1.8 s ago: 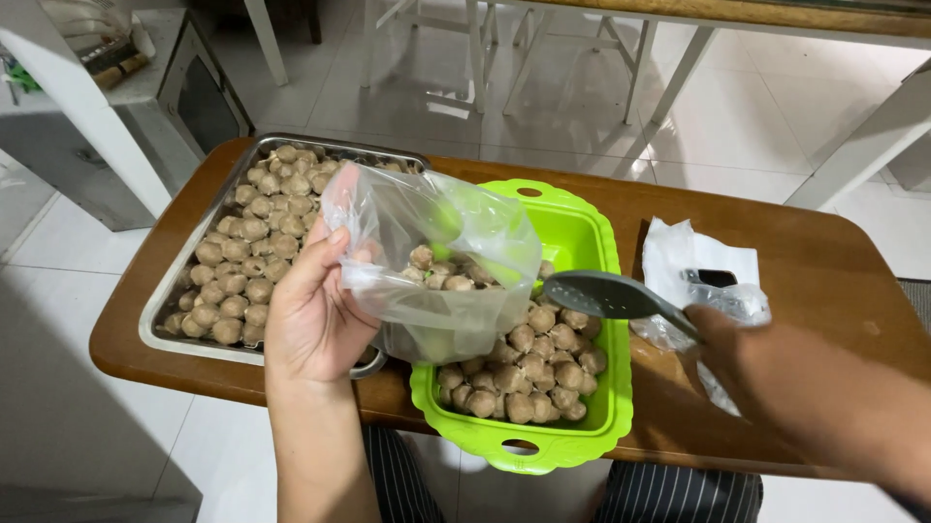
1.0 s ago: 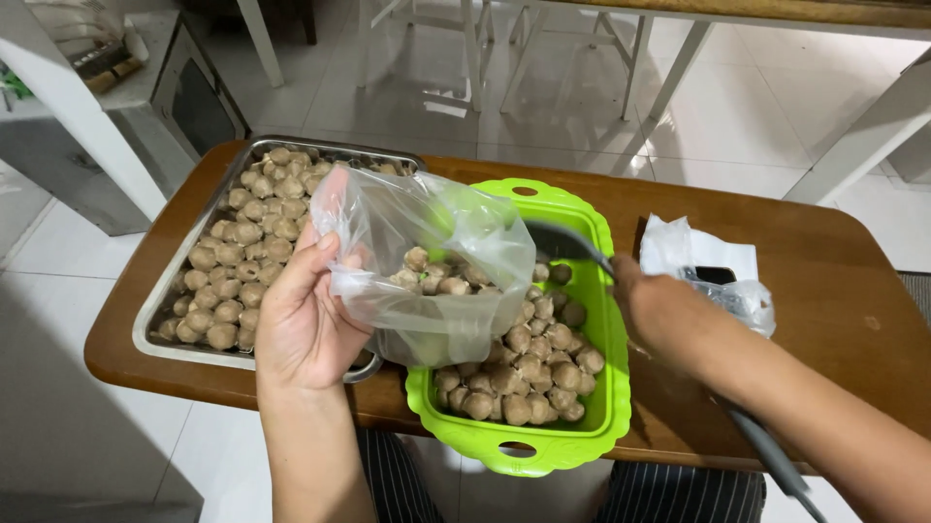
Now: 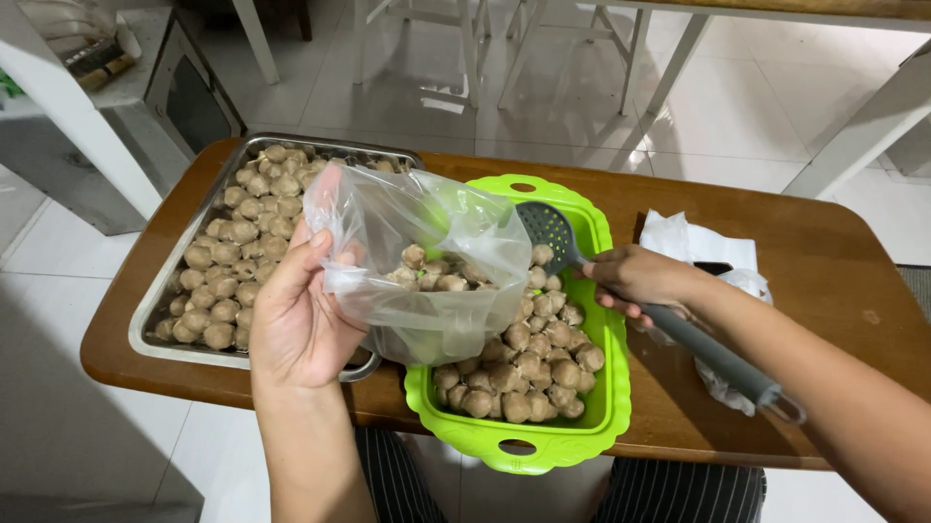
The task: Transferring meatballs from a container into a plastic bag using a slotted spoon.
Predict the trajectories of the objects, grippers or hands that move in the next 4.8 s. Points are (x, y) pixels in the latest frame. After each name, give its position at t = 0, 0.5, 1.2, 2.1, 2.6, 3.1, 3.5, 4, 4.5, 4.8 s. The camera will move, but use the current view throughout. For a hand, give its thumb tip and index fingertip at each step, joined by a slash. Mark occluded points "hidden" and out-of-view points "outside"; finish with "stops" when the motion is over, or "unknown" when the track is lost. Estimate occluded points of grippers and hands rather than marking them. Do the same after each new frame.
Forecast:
gray slotted spoon: (647, 307) (672, 310) (694, 312) (653, 319) (671, 286) (636, 320) (623, 329) (640, 323) (660, 316) (687, 309)
scoop of meatballs: (538, 263) (536, 259) (550, 238) (415, 213) hidden hidden hidden hidden hidden hidden
left hand: (327, 229)/(332, 185) (331, 226)/(335, 188) (335, 233)/(341, 173) (335, 249)/(334, 177) (327, 233)/(325, 182) (329, 235)/(324, 179) stops
right hand: (589, 267)/(591, 270) (611, 270)/(601, 287) (627, 265)/(632, 282) (542, 249)/(556, 307) (616, 225)/(608, 218) (587, 280)/(585, 278) (578, 303)/(580, 300) (596, 292)/(592, 299) (599, 279)/(586, 300) (621, 270)/(614, 289)

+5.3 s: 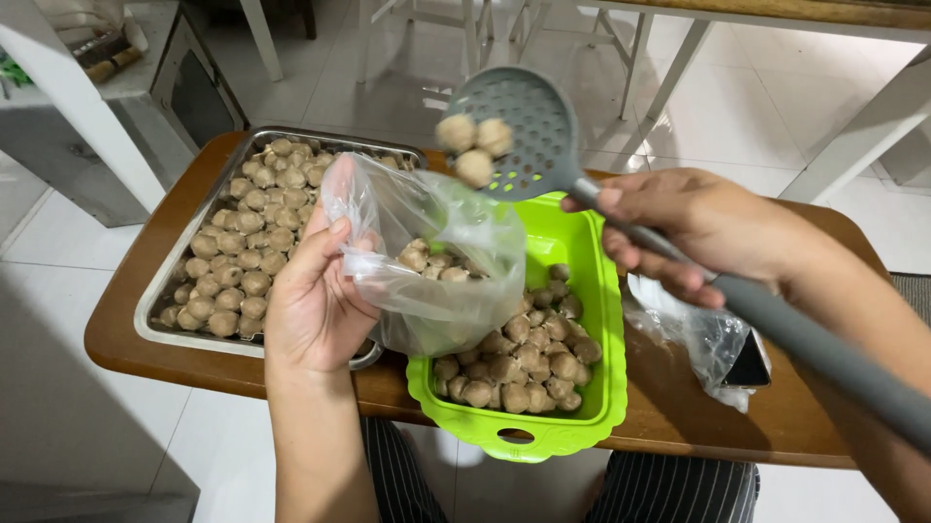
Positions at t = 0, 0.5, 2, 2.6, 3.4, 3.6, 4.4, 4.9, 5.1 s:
gray slotted spoon: (698, 273) (679, 275) (639, 318) (643, 312) (673, 297) (698, 271) (651, 279) (620, 310) (606, 311)
scoop of meatballs: hidden hidden hidden (528, 267) (538, 225) (539, 168) hidden hidden hidden
left hand: (349, 229)/(344, 163) (347, 229)/(343, 161) (325, 215)/(330, 206) (325, 218)/(326, 213) (322, 220)/(334, 168) (336, 226)/(343, 160) (334, 230)/(334, 164) (331, 229)/(332, 178) (329, 225)/(331, 172)
right hand: (605, 206)/(568, 226) (593, 197)/(600, 230) (608, 273)/(598, 245) (593, 281)/(590, 283) (603, 253)/(609, 272) (619, 203)/(623, 230) (578, 207)/(545, 196) (584, 271)/(588, 246) (568, 303)/(570, 259)

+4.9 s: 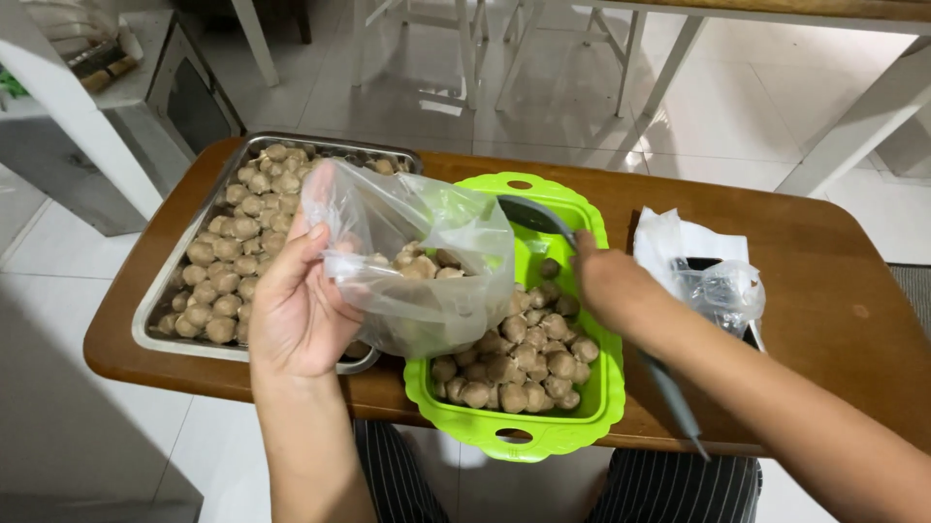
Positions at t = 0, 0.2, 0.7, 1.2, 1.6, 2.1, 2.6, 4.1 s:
gray slotted spoon: (614, 305) (600, 307) (620, 311) (667, 315) (641, 315) (640, 303) (649, 311) (672, 345)
right hand: (577, 267)/(581, 242) (563, 300)/(564, 255) (579, 280)/(576, 283) (615, 278)/(614, 271) (596, 282)/(593, 285) (578, 269)/(564, 286) (587, 267)/(572, 286) (728, 395)/(660, 317)

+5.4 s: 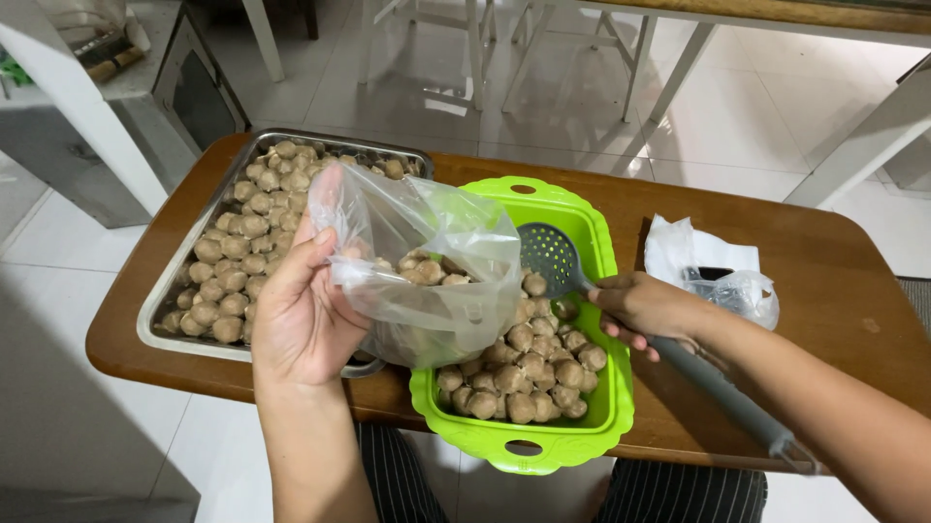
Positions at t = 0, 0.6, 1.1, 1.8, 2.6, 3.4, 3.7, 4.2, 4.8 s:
clear plastic bag of meatballs: (423, 270) (422, 266) (426, 269) (424, 276) (432, 273) (453, 286) (441, 281) (427, 295) (472, 349)
gray slotted spoon: (640, 334) (641, 318) (685, 291) (620, 314) (589, 361) (601, 376) stops
scoop of meatballs: (531, 283) (531, 270) (538, 207) (397, 255) hidden hidden hidden hidden hidden
left hand: (332, 235)/(331, 176) (328, 235)/(328, 175) (335, 241)/(333, 180) (335, 240)/(335, 171) (341, 236)/(338, 174) (401, 242)/(396, 179) (417, 233)/(410, 169) (351, 166)/(267, 205) (481, 213)/(473, 128)
right hand: (591, 294)/(591, 294) (584, 281)/(580, 297) (616, 233)/(614, 256) (536, 239)/(519, 258) (553, 338)/(558, 286) (545, 249)/(564, 210) (526, 267)/(520, 221) (594, 149)/(580, 150) (589, 230)/(566, 182)

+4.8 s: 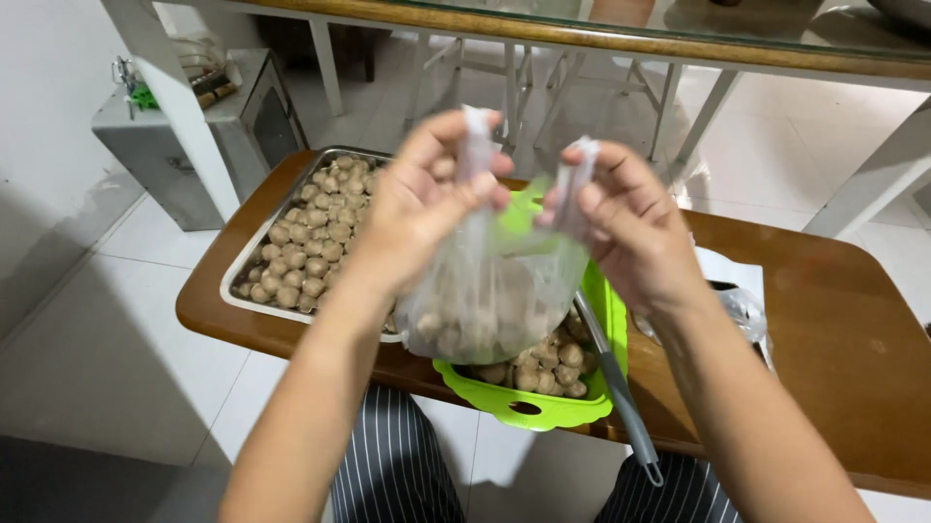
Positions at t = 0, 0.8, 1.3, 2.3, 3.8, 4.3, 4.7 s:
clear plastic bag of meatballs: (487, 283) (494, 324) (504, 325) (481, 319) (471, 321) stops
left hand: (498, 181)/(496, 124) (533, 245)/(516, 243) (525, 247)/(537, 244) (499, 246)/(509, 246) (468, 312)/(463, 314) (448, 317)/(452, 295) (431, 282)/(445, 289)
right hand: (575, 196)/(561, 164) (536, 227)/(507, 218) (513, 233)/(513, 244) (542, 258)/(553, 256) (491, 308)/(490, 302) (520, 328)/(522, 323) (534, 303)/(537, 317)

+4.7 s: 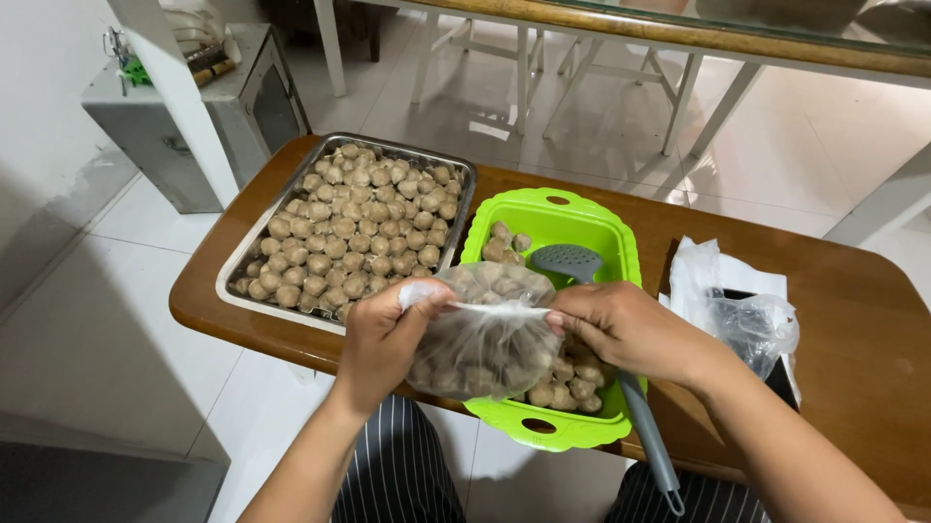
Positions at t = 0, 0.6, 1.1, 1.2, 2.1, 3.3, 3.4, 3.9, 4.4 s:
clear plastic bag of meatballs: (483, 337) (488, 349) (490, 351) (493, 353) (490, 355) (464, 349) (465, 350) (464, 355) (465, 343)
left hand: (442, 294)/(458, 302) (501, 294)/(509, 283) (516, 327)/(521, 293) (514, 324)/(516, 301) (496, 303)/(491, 304) (489, 280)/(485, 289) (493, 285)/(490, 290) (485, 296)/(490, 304) (476, 304)/(481, 312)
right hand: (552, 319)/(554, 333) (540, 311)/(520, 307) (530, 315)/(503, 306) (525, 313)/(505, 304) (487, 273)/(493, 264) (480, 319)/(468, 304) (476, 325)/(472, 307) (490, 311)/(503, 306) (517, 338)/(546, 358)

